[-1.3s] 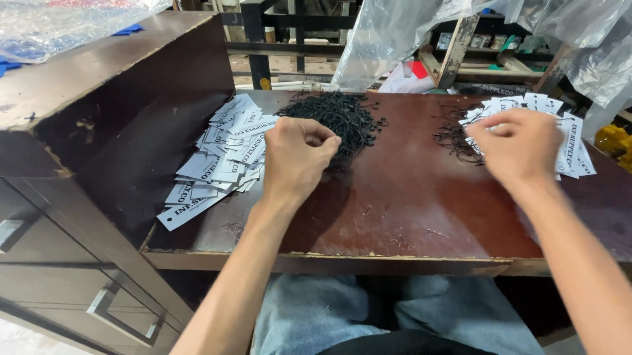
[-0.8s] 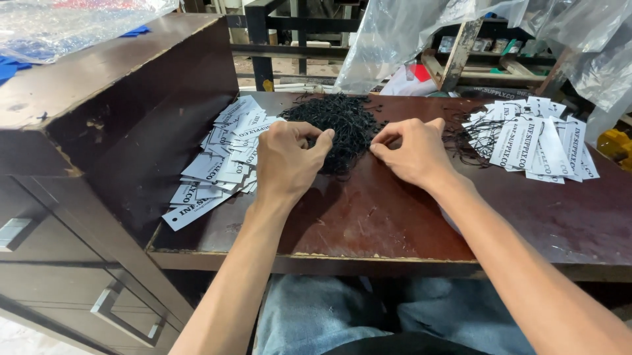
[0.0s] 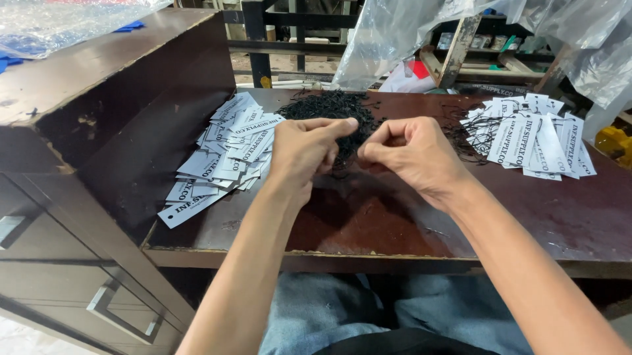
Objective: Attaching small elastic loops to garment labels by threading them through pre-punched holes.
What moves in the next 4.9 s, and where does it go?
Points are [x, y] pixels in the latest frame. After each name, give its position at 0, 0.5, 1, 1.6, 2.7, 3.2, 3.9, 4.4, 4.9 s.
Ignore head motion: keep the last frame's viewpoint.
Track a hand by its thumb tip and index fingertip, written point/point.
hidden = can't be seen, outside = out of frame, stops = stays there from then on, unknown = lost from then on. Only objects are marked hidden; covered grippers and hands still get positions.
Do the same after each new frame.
white INF.SUPPLY.CO garment label: hidden hidden hidden hidden [263, 160] [359, 138] [360, 149] [363, 143] [353, 169]
thin black elastic loop: [357, 156] [378, 174] [382, 148] [368, 139] [372, 147] hidden hidden hidden hidden
left hand: [353, 124]/[352, 127] [307, 101]/[305, 112] [351, 120]/[355, 122] [318, 116]/[321, 110] [268, 120]/[264, 106] [364, 141]/[362, 122] [370, 150]/[367, 130] [375, 143]/[371, 133] [357, 144]/[365, 134]
right hand: [354, 153]/[357, 151] [376, 178]/[388, 180] [383, 139]/[380, 144] [370, 130]/[369, 129] [374, 133]/[376, 128] [370, 139]/[368, 130] [372, 146]/[371, 124] [361, 141]/[366, 127] [357, 145]/[363, 132]

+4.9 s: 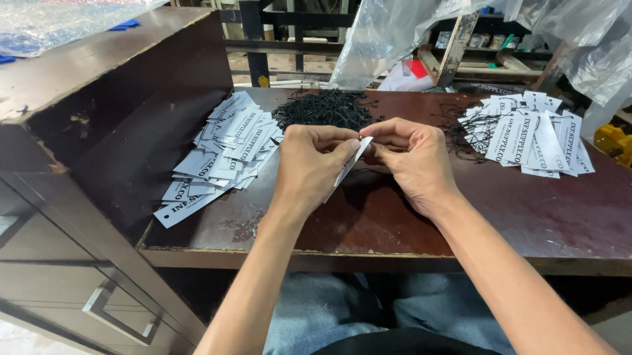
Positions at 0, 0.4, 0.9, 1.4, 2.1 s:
white INF.SUPPLY.CO garment label: [349, 168] [357, 150] [355, 190] [361, 178] [358, 167]
left hand: [353, 143]/[360, 133] [348, 140]/[356, 134] [352, 140]/[361, 138] [358, 160]/[359, 142] [353, 154]/[348, 126]
right hand: [352, 144]/[358, 131] [365, 141]/[357, 133] [343, 151]/[349, 142] [351, 137]/[357, 130] [363, 132]/[365, 129]

